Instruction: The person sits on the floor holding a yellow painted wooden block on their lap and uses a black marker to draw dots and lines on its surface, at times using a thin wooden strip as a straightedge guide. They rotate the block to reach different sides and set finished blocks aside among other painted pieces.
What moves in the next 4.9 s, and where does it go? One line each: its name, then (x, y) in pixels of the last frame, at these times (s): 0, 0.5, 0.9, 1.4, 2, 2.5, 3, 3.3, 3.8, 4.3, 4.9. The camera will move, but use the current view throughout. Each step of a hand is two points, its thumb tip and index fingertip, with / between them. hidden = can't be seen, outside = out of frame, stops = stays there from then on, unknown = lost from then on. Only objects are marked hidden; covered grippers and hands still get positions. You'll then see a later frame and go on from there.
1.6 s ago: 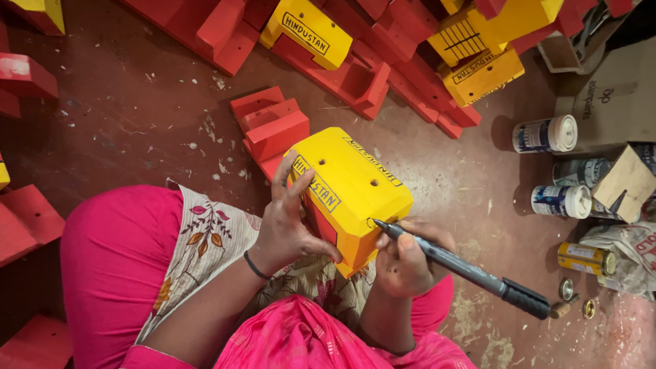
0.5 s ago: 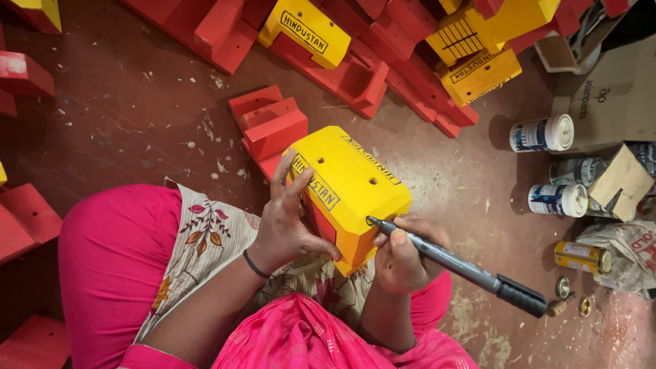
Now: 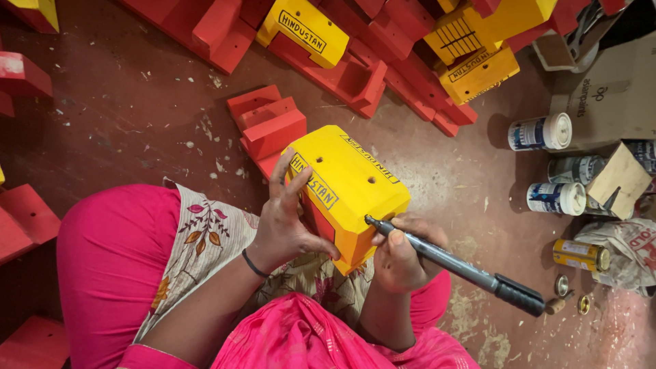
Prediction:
black marker pen: (456, 263) (459, 261) (461, 258) (451, 275) (467, 252) stops
right hand: (401, 236)/(413, 224) (406, 237)/(414, 225) (423, 236)/(420, 224) (428, 242)/(424, 231) (402, 229)/(405, 217) (404, 233)/(407, 221) (403, 233)/(407, 219) (404, 232)/(408, 219) (401, 234)/(406, 221) stops

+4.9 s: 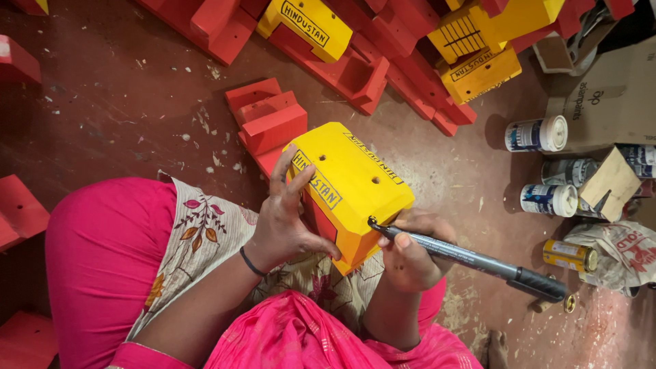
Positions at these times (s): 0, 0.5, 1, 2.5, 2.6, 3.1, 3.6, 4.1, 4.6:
yellow and red wooden toy truck with plain front: (333, 183) (333, 183) (333, 183) (330, 183) (330, 183) (328, 183) (337, 184) (337, 187) (351, 195)
black marker pen: (468, 259) (465, 260) (467, 260) (460, 264) (460, 262) (459, 263) (472, 259) (501, 307) (520, 347)
left hand: (336, 262)/(307, 165) (336, 262)/(307, 165) (335, 263)/(308, 167) (334, 263)/(305, 165) (333, 262)/(306, 165) (333, 262)/(305, 164) (338, 251)/(308, 160) (328, 231)/(299, 160) (354, 243)/(306, 167)
right hand: (403, 239)/(407, 224) (398, 235)/(404, 221) (402, 235)/(410, 222) (400, 239)/(405, 226) (402, 237)/(409, 225) (398, 235)/(406, 224) (432, 240)/(425, 227) (471, 286)/(464, 277) (494, 322)/(490, 311)

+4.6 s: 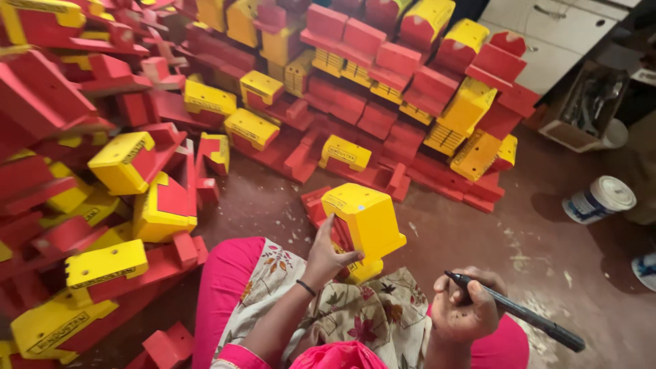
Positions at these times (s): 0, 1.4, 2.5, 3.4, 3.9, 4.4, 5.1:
black marker pen: (515, 310) (491, 291) (476, 290) (434, 220) stops
right hand: (480, 289)/(472, 278) (469, 269)/(455, 267) (455, 266)/(448, 252) (389, 225)/(390, 216) (387, 223)/(391, 216) (387, 225)/(390, 218) (392, 227)/(394, 218)

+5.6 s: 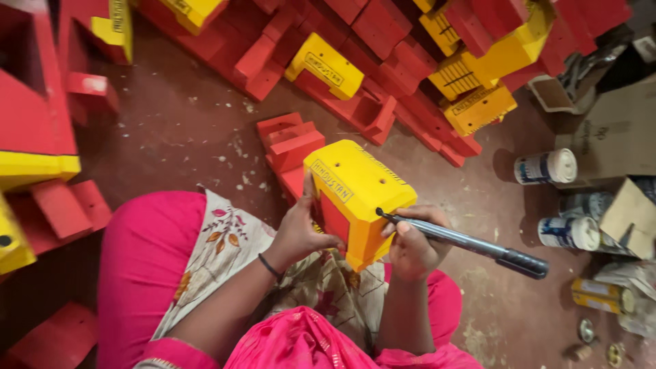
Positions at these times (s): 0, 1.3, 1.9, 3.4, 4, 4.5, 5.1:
yellow and red wooden toy truck with plain front: (346, 195) (347, 197) (349, 196) (331, 202) (329, 202) (329, 203) (320, 208)
black marker pen: (463, 242) (435, 260) (449, 254) (426, 235) (421, 236) (419, 234) (411, 236)
thin wooden strip: hidden outside outside (251, 89) (262, 123) (260, 130) (266, 108)
yellow and red wooden toy truck with drawn grille and headlights: (12, 238) outside outside (276, 38) (277, 63) (271, 63) (282, 57)
left hand: (344, 246)/(303, 169) outside outside outside/(235, 4) (272, 56)/(258, 57) (285, 90)/(277, 93) (286, 73)/(275, 64)
right hand: (407, 226)/(408, 214) (424, 222)/(442, 208) (438, 217)/(450, 202) (408, 204)/(413, 191) (402, 204)/(408, 192) (400, 204)/(406, 191) (392, 205)/(396, 193)

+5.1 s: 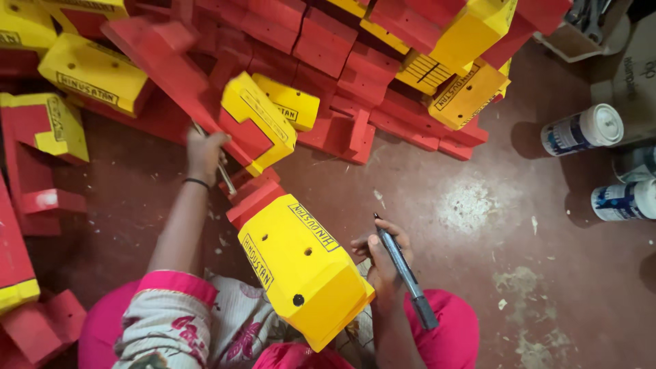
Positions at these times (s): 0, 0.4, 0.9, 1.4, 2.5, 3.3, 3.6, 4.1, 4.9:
yellow and red wooden toy truck with plain front: (295, 261) (297, 259) (299, 259) (302, 257) (307, 249) (311, 246) (313, 242) (315, 243) (298, 260)
black marker pen: (405, 272) (406, 270) (406, 268) (410, 264) (407, 250) (406, 246) (408, 242) (408, 246) (427, 307)
thin wooden strip: (219, 167) (238, 178) (192, 175) (166, 179) (145, 266) (71, 265) (44, 309) (78, 340) (256, 336)
yellow and red wooden toy truck with drawn grille and headlights: (226, 108) (226, 108) (177, 87) (131, 91) (112, 178) (81, 182) (72, 210) (116, 244) (80, 283)
left hand: (229, 126)/(217, 120) (224, 108)/(225, 113) (143, 92)/(159, 71) (100, 97)/(115, 72) (86, 203)/(89, 176) (45, 185)/(63, 167) (36, 210)/(65, 193) (77, 265)/(73, 250) (311, 328)/(238, 252)
right hand: (375, 239)/(380, 223) (376, 238)/(381, 221) (376, 239)/(382, 221) (377, 237)/(381, 218) (373, 228)/(374, 211) (373, 225)/(371, 209) (375, 223)/(370, 208) (363, 227)/(360, 215) (419, 274)/(417, 245)

